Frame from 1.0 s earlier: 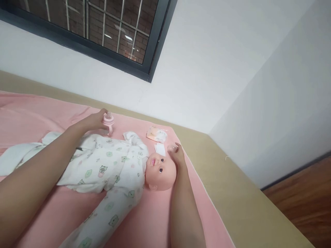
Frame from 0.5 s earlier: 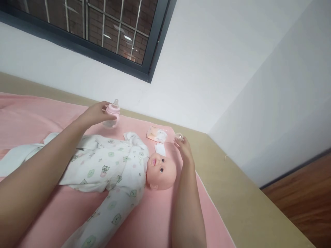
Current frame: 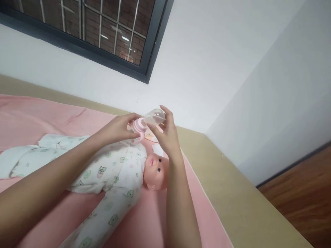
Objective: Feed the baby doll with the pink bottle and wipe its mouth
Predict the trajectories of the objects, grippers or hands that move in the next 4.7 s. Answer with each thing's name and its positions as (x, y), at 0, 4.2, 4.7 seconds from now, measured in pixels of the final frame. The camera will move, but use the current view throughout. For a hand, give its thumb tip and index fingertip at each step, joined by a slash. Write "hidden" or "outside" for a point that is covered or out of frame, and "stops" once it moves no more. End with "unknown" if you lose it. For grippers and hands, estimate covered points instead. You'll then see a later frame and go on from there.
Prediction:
pink baby bottle: (137, 128) (175, 146) (177, 139)
clear bottle cap: (157, 116) (180, 139) (186, 132)
right hand: (149, 124)/(159, 107) (175, 143)/(184, 133) (177, 136)/(189, 127)

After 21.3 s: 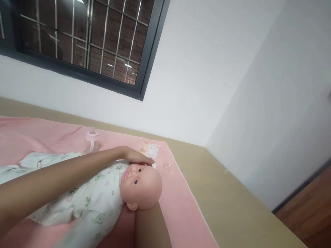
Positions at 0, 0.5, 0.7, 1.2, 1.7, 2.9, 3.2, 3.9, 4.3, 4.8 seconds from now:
white folded wipe: (154, 165) (153, 166) (152, 167) (151, 168) (151, 166) (135, 167) (133, 180) (132, 185) (132, 182) (134, 178)

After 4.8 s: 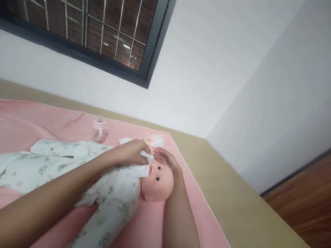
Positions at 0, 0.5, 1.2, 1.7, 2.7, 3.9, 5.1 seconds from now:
white folded wipe: (141, 167) (141, 166) (147, 171) (142, 169) (139, 171) (145, 172) (140, 144)
left hand: (144, 162)/(145, 163) (144, 161)/(146, 164) (150, 166)/(151, 168) (149, 165)/(142, 163) (144, 166)/(141, 167) (153, 168)/(151, 167) (143, 137)/(144, 128)
right hand: (161, 150)/(159, 149) (161, 150)/(158, 149) (161, 150)/(158, 148) (161, 150)/(158, 148) (161, 150)/(158, 149) (161, 150)/(158, 148) (151, 155)/(151, 152)

